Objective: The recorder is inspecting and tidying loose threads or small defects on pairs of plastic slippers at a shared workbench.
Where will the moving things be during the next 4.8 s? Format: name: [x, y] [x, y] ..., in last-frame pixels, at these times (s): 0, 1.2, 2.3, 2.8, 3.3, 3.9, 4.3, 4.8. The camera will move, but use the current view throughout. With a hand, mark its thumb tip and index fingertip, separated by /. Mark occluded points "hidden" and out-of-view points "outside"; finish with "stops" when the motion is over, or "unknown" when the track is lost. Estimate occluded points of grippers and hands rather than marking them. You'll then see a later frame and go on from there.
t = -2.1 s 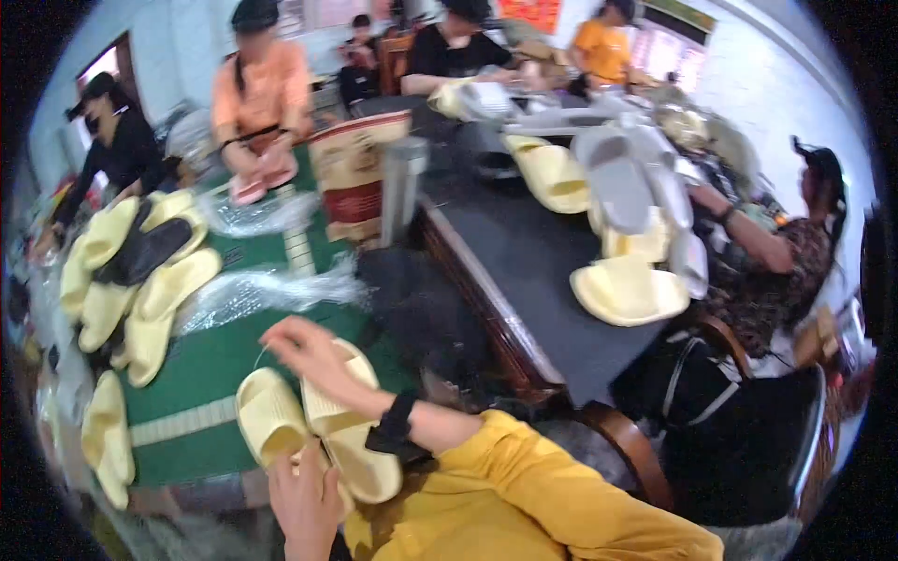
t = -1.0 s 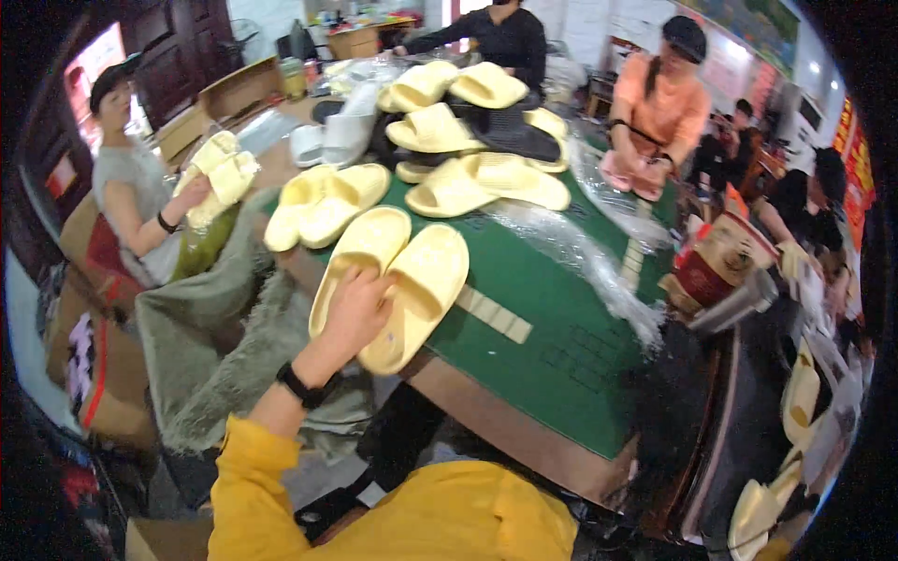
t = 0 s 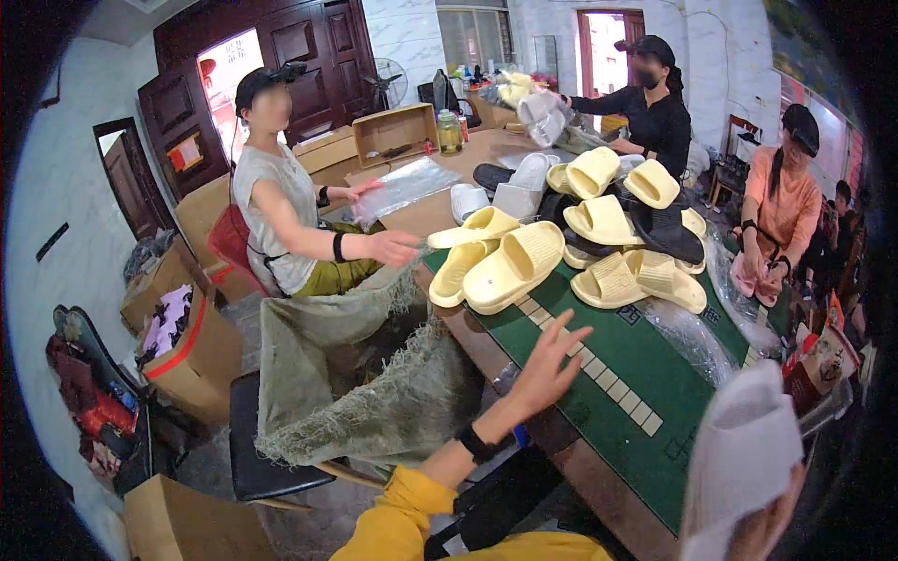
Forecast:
pair of grey slippers: [741, 456] [666, 459] [679, 468] [679, 468] [679, 468] [672, 465] [656, 463] [650, 481]
thin clear plastic tie: hidden hidden outside outside outside [648, 473] [636, 473] [628, 491]
left hand: [577, 356]/[586, 325] [627, 435]/[627, 398] [677, 531]/[708, 501] outside [602, 538]/[617, 536] [625, 491]/[635, 459] [637, 498]/[637, 449] [625, 507]/[611, 478]
right hand: [761, 487]/[791, 450] [672, 487]/[699, 458] unknown

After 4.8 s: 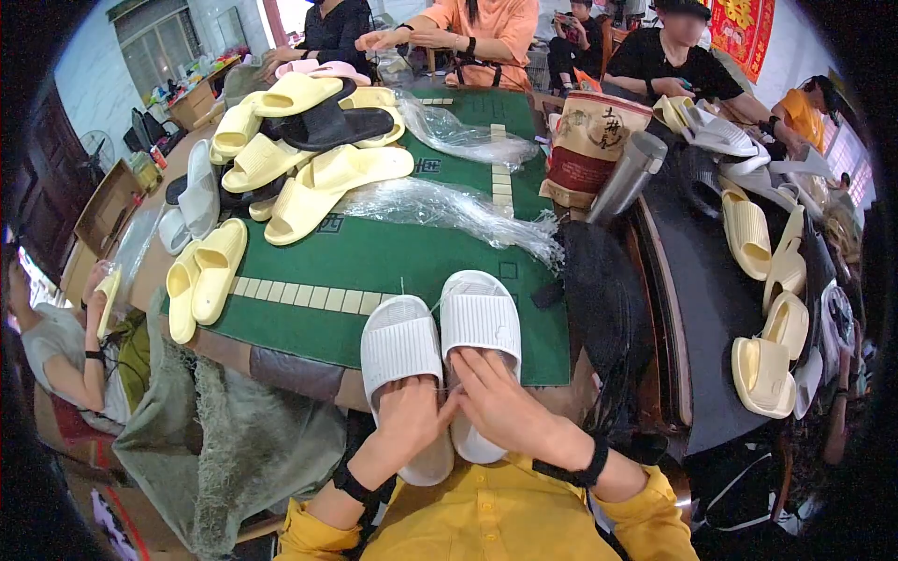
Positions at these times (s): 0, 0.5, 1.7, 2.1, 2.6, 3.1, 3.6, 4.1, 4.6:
thin clear plastic tie: [443, 381] [455, 290] [438, 283] [411, 289] [432, 290] [423, 281] [431, 283] [442, 278] [428, 284]
left hand: [459, 394]/[424, 377] [456, 381]/[424, 368] [443, 418]/[423, 389] [408, 308]/[411, 289] [438, 293]/[446, 303] [428, 289]/[437, 302] [428, 288]/[432, 292] [435, 282]/[431, 282] [420, 288]/[423, 288]
right hand: [466, 395]/[458, 353] [507, 276]/[498, 271] [444, 251]/[444, 256] [415, 284]/[415, 288] [452, 258]/[431, 251] [431, 275]/[428, 266] [438, 271]/[433, 265] [448, 269]/[447, 271] [444, 274]/[434, 265]

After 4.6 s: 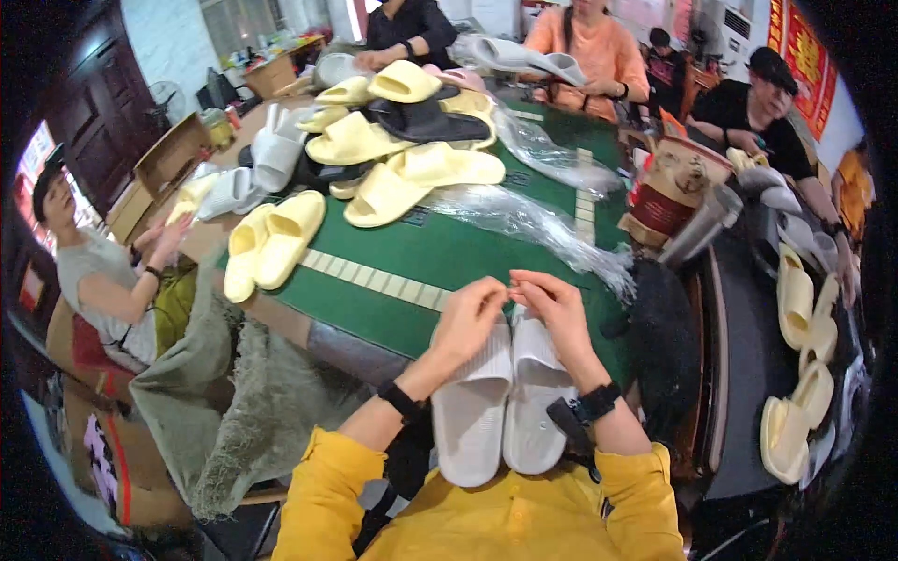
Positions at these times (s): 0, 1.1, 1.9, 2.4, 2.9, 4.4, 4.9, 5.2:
pair of grey slippers: [502, 393] [502, 393] [502, 393] [510, 371] [472, 349] [353, 298] [339, 304] [364, 299]
pair of grey slippers: [822, 446] [822, 446] [822, 446] [822, 446] [822, 446] [844, 362] [858, 357] hidden
left hand: [501, 295]/[502, 296] [502, 296]/[501, 299] [484, 292]/[486, 283] [503, 418]/[517, 382] [448, 376]/[465, 346] [325, 313]/[323, 303] [306, 321]/[314, 309] [338, 319]/[344, 304]
right hand: [525, 286]/[516, 276] [518, 288]/[508, 287] [509, 278]/[510, 281] [710, 402]/[708, 388] [718, 549]/[720, 544] [846, 374]/[847, 373] [848, 374]/[852, 371] [801, 301]/[805, 278]

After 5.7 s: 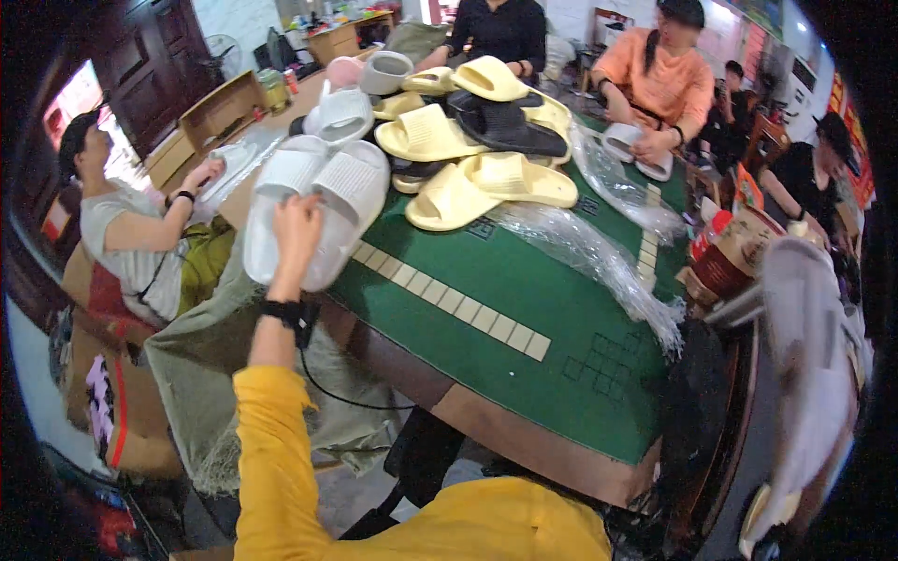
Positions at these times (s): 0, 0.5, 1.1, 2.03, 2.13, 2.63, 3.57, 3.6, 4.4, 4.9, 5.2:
pair of grey slippers: [811, 365] [556, 362] [543, 370] [551, 387] stops
thin clear plastic tie: hidden hidden hidden [715, 390] [667, 487] [648, 530] [530, 445] [529, 445] [524, 417] [549, 394] [612, 349]
left hand: [314, 209]/[315, 199] [351, 249]/[354, 219] [505, 405]/[513, 354] [506, 413]/[528, 379] [532, 438]/[561, 403] [563, 483]/[580, 478] [507, 470]/[513, 465] [506, 466]/[512, 462] [516, 458]/[519, 452] [541, 413]/[540, 387] [543, 413]/[537, 357]
right hand: [784, 380]/[785, 340] [562, 362]/[602, 326] [592, 392]/[614, 350] [748, 411]/[741, 423] [710, 495]/[707, 494] unknown

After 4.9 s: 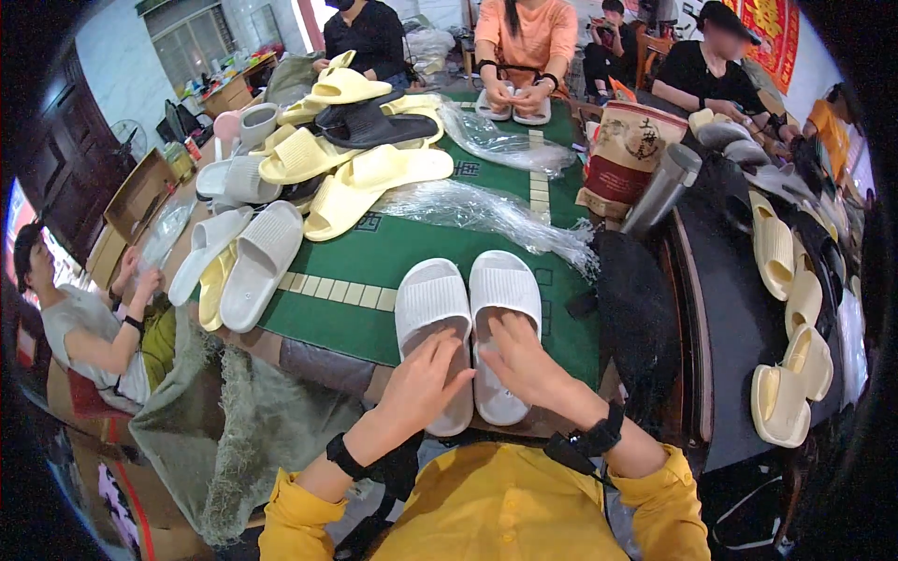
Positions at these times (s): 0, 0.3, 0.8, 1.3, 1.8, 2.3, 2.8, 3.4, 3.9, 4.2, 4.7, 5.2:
pair of grey slippers: [467, 339] [468, 340] [460, 361] [464, 369] [469, 369] [470, 378] stops
thin clear plastic tie: [471, 351] [515, 287] [503, 292] [475, 282] [444, 283] [443, 284] [468, 295] [467, 291] [454, 296] stops
left hand: [469, 371]/[458, 346] [474, 371]/[449, 319] [470, 379]/[446, 360] [473, 386]/[453, 368] [479, 382]/[462, 364] [428, 308]/[430, 284] [458, 301]/[464, 306] [457, 300]/[461, 304] [448, 306]/[456, 310] [449, 303]/[456, 306] stops
right hand: [486, 350]/[490, 325] [555, 285]/[545, 278] [529, 298]/[524, 297] [489, 271]/[487, 274] [438, 272]/[444, 274] [453, 287]/[452, 284] [477, 276]/[468, 261] [476, 283]/[476, 279] [461, 289]/[455, 290] [463, 289]/[457, 289] [466, 293]/[459, 293] [461, 299]/[464, 294]

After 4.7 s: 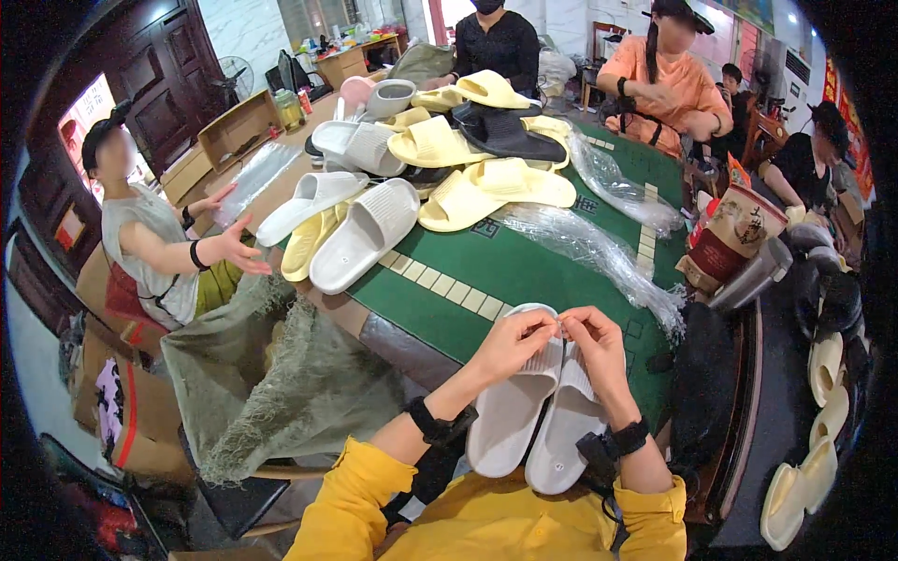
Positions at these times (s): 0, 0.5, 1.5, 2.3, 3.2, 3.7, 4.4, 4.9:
pair of grey slippers: [539, 404] [539, 404] [527, 370] [342, 232] stops
pair of yellow slippers: [796, 491] [796, 491] [796, 491] [791, 494] [536, 362] [525, 357] [542, 369] [555, 378]
left hand: [554, 330]/[557, 335] [557, 327]/[561, 331] [515, 400]/[518, 378] [390, 297]/[398, 280] [429, 307]/[425, 270] [445, 338]/[472, 304] [535, 398]/[541, 340] [546, 408]/[560, 354]
right hand: [568, 323]/[562, 321] [562, 328]/[565, 324] [587, 383]/[590, 361] unknown

